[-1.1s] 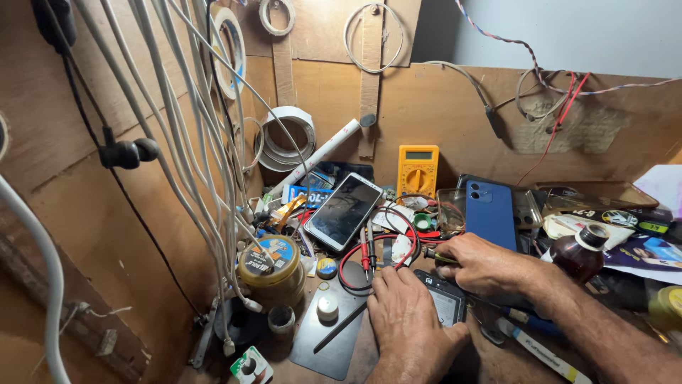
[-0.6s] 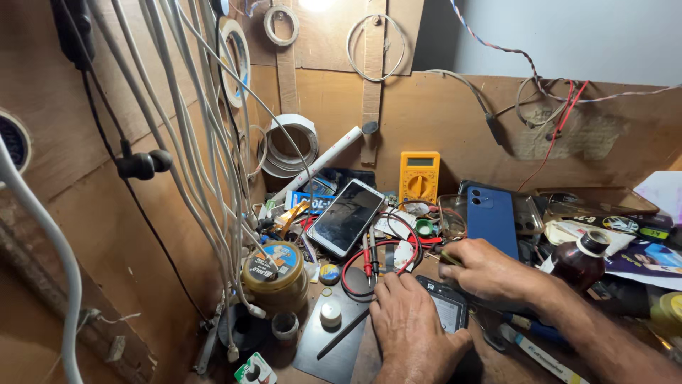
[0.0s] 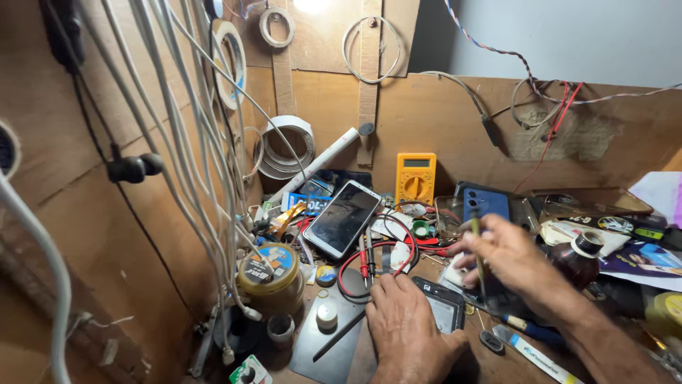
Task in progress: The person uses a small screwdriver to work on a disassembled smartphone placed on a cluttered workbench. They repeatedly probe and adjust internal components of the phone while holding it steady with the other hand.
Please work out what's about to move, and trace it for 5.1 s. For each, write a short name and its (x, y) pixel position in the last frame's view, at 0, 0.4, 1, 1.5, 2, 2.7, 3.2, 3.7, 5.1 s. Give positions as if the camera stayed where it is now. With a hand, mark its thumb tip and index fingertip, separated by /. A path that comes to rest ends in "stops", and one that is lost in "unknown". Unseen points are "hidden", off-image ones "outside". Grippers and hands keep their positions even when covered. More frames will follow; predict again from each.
small yellow screwdriver: (478, 254) (481, 242) (471, 251) (468, 253) (468, 253) (460, 253) (463, 254) (461, 253) (467, 258)
right hand: (465, 236)/(462, 238) (474, 238)/(484, 220) (462, 253)/(483, 218) (460, 256)/(482, 221) (462, 257)/(483, 224) (453, 260)/(467, 216) (460, 260)/(471, 216) (452, 256)/(463, 215) (472, 255)/(480, 225)

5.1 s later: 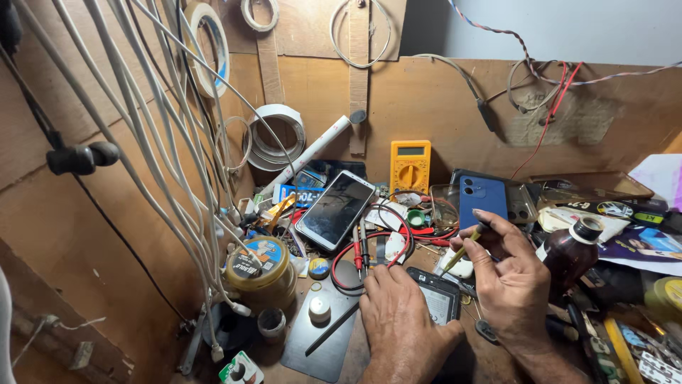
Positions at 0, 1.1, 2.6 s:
small yellow screwdriver: (464, 247) (457, 242) (492, 251)
right hand: (469, 244)/(477, 213) (455, 240)/(465, 205) (493, 247)/(514, 211)

